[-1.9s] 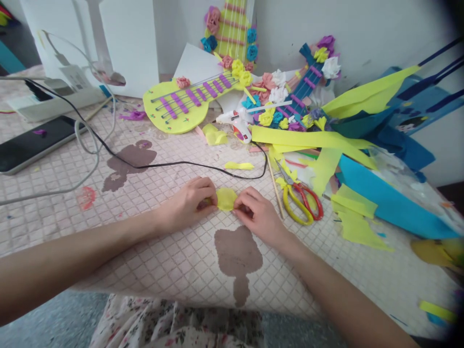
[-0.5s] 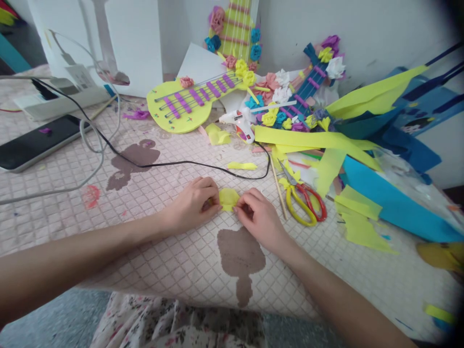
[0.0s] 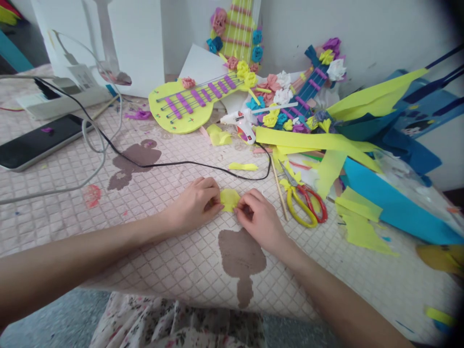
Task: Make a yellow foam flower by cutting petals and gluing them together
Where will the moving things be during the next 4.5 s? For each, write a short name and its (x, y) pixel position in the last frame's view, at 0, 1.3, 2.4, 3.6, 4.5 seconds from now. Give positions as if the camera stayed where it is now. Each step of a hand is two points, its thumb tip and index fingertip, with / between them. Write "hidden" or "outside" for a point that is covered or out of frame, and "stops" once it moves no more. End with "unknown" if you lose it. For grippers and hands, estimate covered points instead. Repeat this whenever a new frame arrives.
left hand: (219, 203)/(216, 207) (221, 205)/(220, 203) (227, 201)/(226, 195) (223, 190)/(222, 188) (218, 207)/(221, 210)
right hand: (240, 210)/(241, 213) (241, 209)/(238, 208) (247, 191)/(248, 187) (240, 205)/(237, 206) (239, 213)/(237, 216)

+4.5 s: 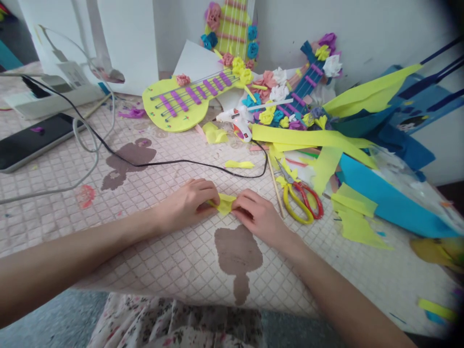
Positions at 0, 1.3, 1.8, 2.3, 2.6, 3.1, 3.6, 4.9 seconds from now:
left hand: (214, 206)/(217, 208) (215, 203)/(213, 207) (214, 203)/(211, 207) (213, 202)/(214, 201) (214, 202)/(220, 207) (213, 202)/(219, 198) (215, 201)/(223, 202) (220, 201)/(222, 202)
right hand: (235, 211)/(233, 214) (236, 210)/(237, 214) (236, 210)/(237, 213) (237, 211)/(237, 209) (239, 211)/(232, 211) (237, 208)/(235, 203) (232, 212)/(229, 205) (231, 209)/(234, 206)

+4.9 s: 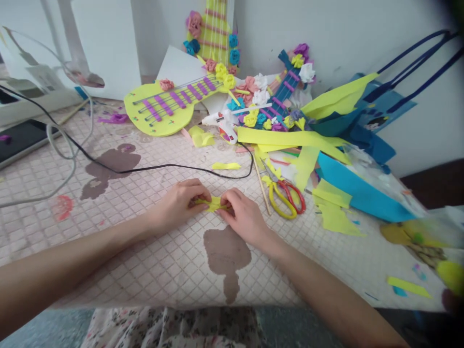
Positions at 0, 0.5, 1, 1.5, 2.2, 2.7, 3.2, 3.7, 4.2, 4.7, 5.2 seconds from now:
folded yellow paper petal: (215, 204) (215, 204) (214, 201) (215, 200) (214, 200) (208, 196) (212, 197) (213, 197) (214, 196) (213, 196) (213, 199)
left hand: (208, 203)/(210, 204) (207, 202)/(210, 205) (207, 206)/(208, 205) (205, 197)/(206, 200) (203, 195)/(206, 198) (212, 197)/(209, 191) (211, 195)/(207, 200) (211, 195)/(207, 200) (211, 194)/(207, 198) (212, 194)/(214, 200) (213, 194)/(210, 197)
right hand: (220, 210)/(222, 207) (220, 214)/(220, 208) (225, 207)/(222, 209) (226, 200)/(227, 203) (226, 199)/(225, 201) (224, 199)/(226, 201) (229, 188)/(220, 198) (220, 197)/(218, 203) (222, 199)/(221, 207) stops

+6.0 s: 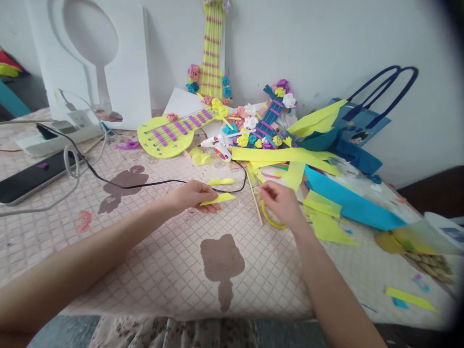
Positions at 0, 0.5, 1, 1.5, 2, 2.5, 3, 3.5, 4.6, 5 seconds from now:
folded yellow paper petal: (219, 199) (220, 199) (219, 201) (219, 204) (221, 212) (222, 212) (215, 212) (213, 218) (220, 204) (221, 206)
folded yellow paper petal: hidden hidden (266, 188) (266, 188) (266, 188) (270, 182) (225, 220) (226, 225) (232, 199) (228, 202)
scissors with yellow and red handles: (270, 205) (272, 199) (293, 198) (287, 203) stops
left hand: (222, 198)/(218, 204) (222, 197)/(219, 204) (223, 199)/(218, 207) (222, 202)/(218, 210) (223, 208)/(218, 214) (223, 209)/(218, 215) (217, 217)/(219, 218) (215, 212)/(215, 217) (223, 203)/(216, 209) (225, 206)/(217, 210)
right hand: (258, 193)/(258, 196) (271, 207)/(278, 200) (292, 203)/(300, 197) (278, 190)/(273, 189) (274, 192)/(271, 190) (274, 184)/(274, 184) (222, 214)/(224, 213) (223, 221)/(224, 222) (232, 198)/(234, 201) (229, 203)/(231, 204)

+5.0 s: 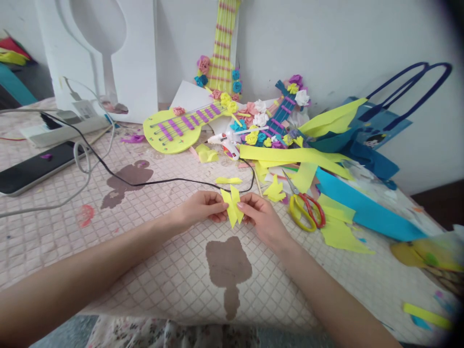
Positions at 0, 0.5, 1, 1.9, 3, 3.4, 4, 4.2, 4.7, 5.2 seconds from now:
folded yellow paper petal: (229, 207) (230, 209) (230, 210) (223, 200) (222, 203) (224, 206) (224, 207) (222, 202) (222, 201) (208, 201)
folded yellow paper petal: (236, 203) (234, 210) (232, 212) (225, 202) (223, 205) (224, 208) hidden hidden hidden hidden
folded yellow paper petal: (273, 189) (273, 189) (273, 189) (273, 189) (273, 189) (274, 189) (240, 205) (228, 209) (226, 213) (228, 208)
left hand: (234, 207)/(225, 211) (233, 208)/(226, 211) (233, 207)/(227, 212) (230, 201)/(225, 205) (228, 198)/(229, 203) (231, 200)/(231, 206) (231, 202)/(232, 208) (231, 200)/(228, 206) (230, 203)/(229, 204) (219, 190)/(226, 190)
right hand: (238, 204)/(240, 205) (234, 208)/(236, 209) (234, 206)/(237, 208) (232, 213)/(224, 197) (240, 203)/(239, 209) (287, 199)/(280, 195) (243, 204)/(247, 205) (230, 211)/(233, 212) stops

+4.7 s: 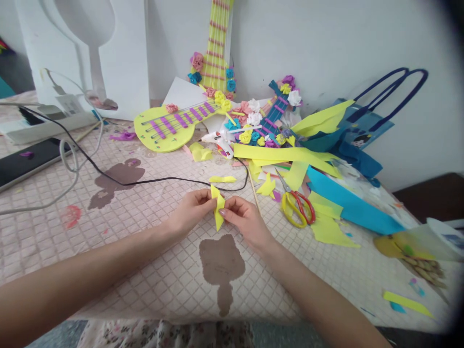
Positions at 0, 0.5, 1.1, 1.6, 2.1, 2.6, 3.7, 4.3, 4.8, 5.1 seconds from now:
folded yellow paper petal: (215, 200) (201, 200) (203, 203) (204, 202) (203, 203) (202, 203) stops
folded yellow paper petal: (219, 212) (221, 206) (220, 206) (221, 206) (221, 206) (222, 203) stops
folded yellow paper petal: (267, 186) (267, 186) (266, 185) (265, 185) (252, 187) (230, 203) (235, 199) stops
folded yellow paper petal: hidden hidden hidden hidden hidden (266, 182) hidden (253, 191) (236, 205) (249, 191)
left hand: (223, 201)/(222, 203) (212, 189)/(219, 189) (225, 202)/(216, 208) (224, 202)/(216, 209) (226, 203)/(217, 209) (226, 202)/(218, 207) stops
right hand: (220, 211)/(225, 213) (221, 208)/(226, 210) (252, 190)/(250, 191) (277, 190)/(271, 188) (256, 190)/(257, 186) (232, 203)/(232, 199) (268, 180)/(264, 180) (253, 187)/(254, 187) (233, 202)/(236, 203) (249, 188)/(251, 190)

